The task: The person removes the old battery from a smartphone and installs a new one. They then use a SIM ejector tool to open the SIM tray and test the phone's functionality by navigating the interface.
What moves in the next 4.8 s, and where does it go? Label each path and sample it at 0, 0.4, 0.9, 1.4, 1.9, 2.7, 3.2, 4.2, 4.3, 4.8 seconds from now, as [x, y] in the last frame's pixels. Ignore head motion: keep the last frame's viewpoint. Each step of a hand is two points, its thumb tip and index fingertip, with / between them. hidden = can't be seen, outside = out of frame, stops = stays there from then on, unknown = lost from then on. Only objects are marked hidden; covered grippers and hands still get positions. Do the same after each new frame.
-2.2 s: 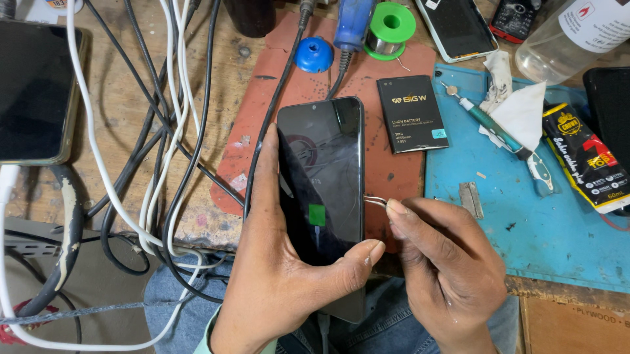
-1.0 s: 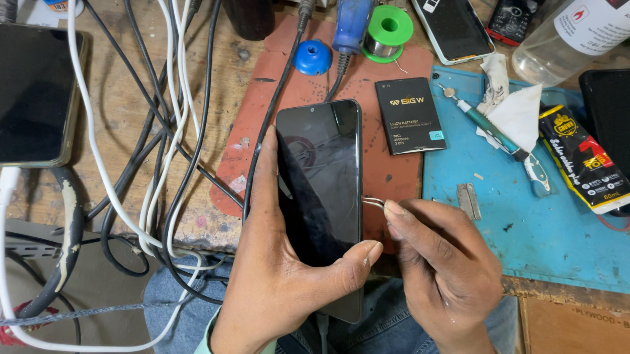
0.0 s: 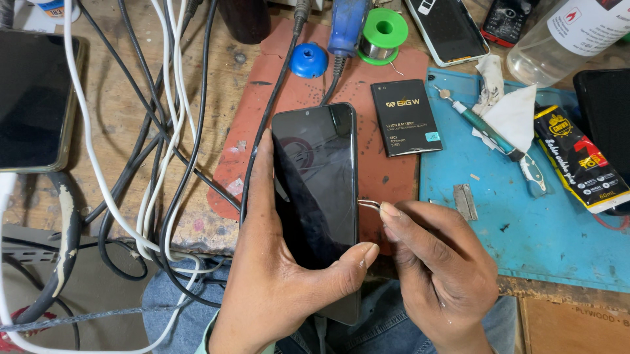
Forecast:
curved metal tweezers: [386, 209] [385, 210] [385, 209] [386, 209] [385, 209] [430, 201] [424, 199] [408, 204] [408, 204] [401, 201]
left hand: [369, 255]/[273, 135] [369, 255]/[271, 134] [371, 252]/[275, 135] [370, 250]/[274, 134] [369, 254]/[274, 136] [376, 253]/[280, 124] stops
right hand: [394, 233]/[391, 206] [395, 234]/[391, 207] [395, 234]/[389, 207] [394, 232]/[390, 207] [393, 233]/[390, 206] [426, 217]/[444, 192] [418, 212]/[433, 189] [397, 206]/[406, 185] [397, 206]/[406, 185] [394, 210]/[398, 188]

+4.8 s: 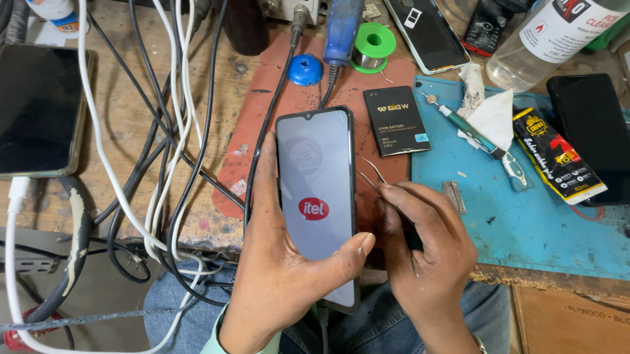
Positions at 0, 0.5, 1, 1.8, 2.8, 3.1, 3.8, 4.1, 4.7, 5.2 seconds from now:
itel smartphone with orange battery: [317, 206] [300, 206] [299, 213] [309, 213] [312, 215] [311, 215] [255, 227] [260, 227] [252, 223] [252, 223]
curved metal tweezers: [392, 200] [375, 190] [376, 189] [377, 189] [376, 189] [376, 188] [380, 189] [371, 190] [364, 191] [375, 206]
left hand: [364, 245]/[276, 135] [341, 240]/[265, 136] [337, 239]/[263, 149] [345, 238]/[277, 145] [349, 240]/[273, 150] [350, 241]/[273, 149] [235, 249]/[278, 179] [239, 246]/[274, 177] [223, 235]/[265, 164] [226, 238]/[274, 157]
right hand: [385, 209]/[389, 188] [364, 227]/[365, 188] [365, 222]/[365, 188] [364, 219]/[370, 188] [364, 219]/[370, 188] [365, 220]/[371, 189] [367, 211]/[369, 192] [361, 215]/[364, 193] [352, 220]/[351, 191] [570, 181]/[612, 159]

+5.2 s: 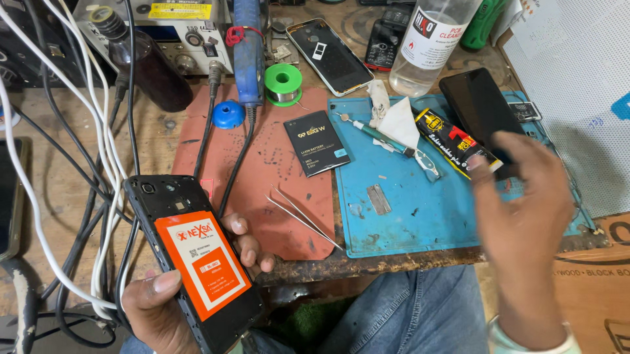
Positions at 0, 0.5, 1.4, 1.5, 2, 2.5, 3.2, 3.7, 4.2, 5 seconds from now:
itel smartphone with orange battery: [195, 261] [195, 259] [203, 256] [204, 258] [199, 260] [197, 260] [196, 261] [259, 237] [275, 219] [268, 211]
black smartphone with dark screen: [485, 118] [489, 118] [569, 141] [566, 141] [569, 139] [567, 135] [551, 139] stops
left hand: [164, 280]/[212, 194] [164, 276]/[210, 197] [173, 272]/[211, 200] [174, 274]/[214, 195] [163, 278]/[213, 197] [159, 279]/[221, 205] [160, 285]/[242, 225] [304, 256]/[204, 194] [280, 242]/[212, 187] [245, 238]/[208, 199]
right hand: [475, 161]/[503, 136] [493, 156]/[536, 125] [575, 171]/[606, 156] [572, 160]/[602, 147] [578, 153]/[591, 145] [595, 166]/[600, 150] [473, 217]/[481, 215] [482, 207]/[487, 211] [486, 205]/[489, 206] [490, 201]/[492, 211]

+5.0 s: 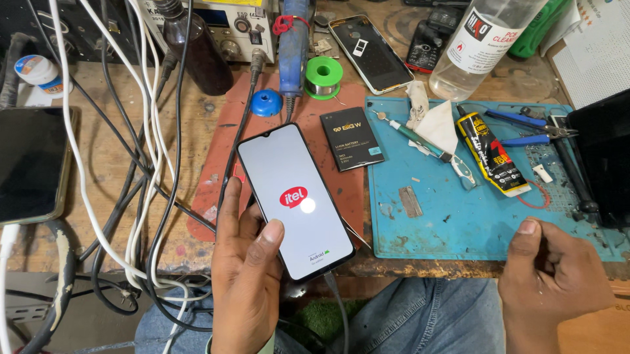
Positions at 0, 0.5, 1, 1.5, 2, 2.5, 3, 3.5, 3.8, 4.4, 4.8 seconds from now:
itel smartphone with orange battery: [296, 202] [296, 205] [295, 207] [295, 208] [292, 213] [305, 244] [300, 248] [267, 246] [262, 246] [264, 236] [276, 234]
small gray razor blade: [411, 202] [411, 202] [411, 202] [411, 202] [411, 202] [411, 202] [409, 199] [406, 200] [404, 200] [428, 212] [442, 214]
left hand: [273, 225]/[238, 183] [257, 226]/[237, 186] [260, 230]/[237, 189] [260, 227]/[236, 191] [267, 228]/[242, 186] [327, 268]/[288, 193] [316, 267]/[291, 193] [237, 252]/[291, 215] [228, 250]/[289, 211] [250, 253]/[305, 227] [277, 255]/[273, 196]
right hand: [528, 218]/[528, 228] [530, 227]/[536, 234] [530, 228]/[534, 235] [531, 227]/[532, 235] [529, 229]/[532, 238] [525, 219]/[524, 222] [414, 209]/[427, 199] [404, 209]/[417, 196] [400, 210]/[416, 200] [431, 215]/[420, 191] [427, 212]/[432, 190]

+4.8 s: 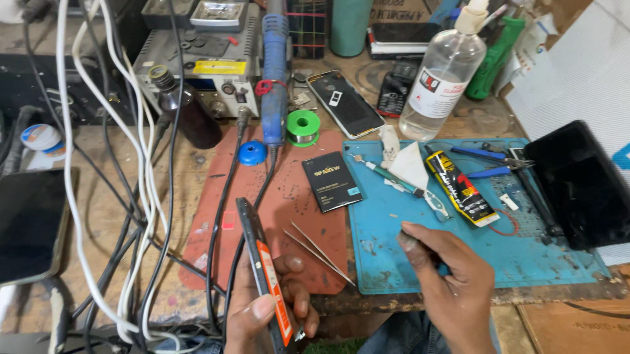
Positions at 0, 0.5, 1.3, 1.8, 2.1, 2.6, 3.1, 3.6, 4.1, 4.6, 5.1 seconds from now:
itel smartphone with orange battery: [266, 275] [284, 276] [290, 283] stops
small gray razor blade: [417, 246] [319, 260] [313, 261] [316, 253] [308, 267] [308, 265] [310, 263] [311, 258] [314, 267] stops
left hand: [266, 297]/[262, 237] [290, 302]/[262, 235] [302, 306]/[266, 227] [303, 313]/[271, 230] [298, 310]/[266, 234] [304, 311]/[269, 229] [305, 313]/[268, 228] [310, 312]/[269, 229] [308, 321]/[266, 226] [310, 313]/[267, 227] [310, 314]/[270, 230]
right hand: [408, 243]/[410, 222] [330, 269]/[320, 245] [313, 272]/[314, 246] [318, 265]/[320, 241] [309, 282]/[312, 252] [312, 283]/[310, 250] [313, 279]/[314, 248] [318, 273]/[319, 245] [320, 285]/[317, 251] [323, 274]/[324, 246] [324, 277]/[326, 252]

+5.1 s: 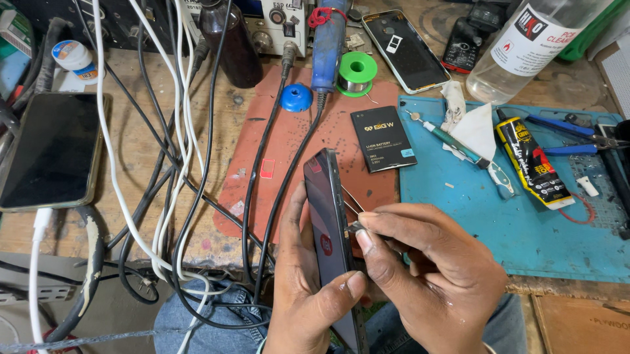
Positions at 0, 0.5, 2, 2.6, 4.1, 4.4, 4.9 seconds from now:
small gray razor blade: [358, 228] [364, 225] [363, 238] [365, 227] [365, 237] [364, 244] [363, 232]
right hand: [370, 243]/[377, 217] [370, 238]/[373, 211] [367, 246]/[371, 216] [370, 237]/[381, 206] [373, 246]/[382, 223] [369, 250]/[381, 229] [372, 246]/[380, 221]

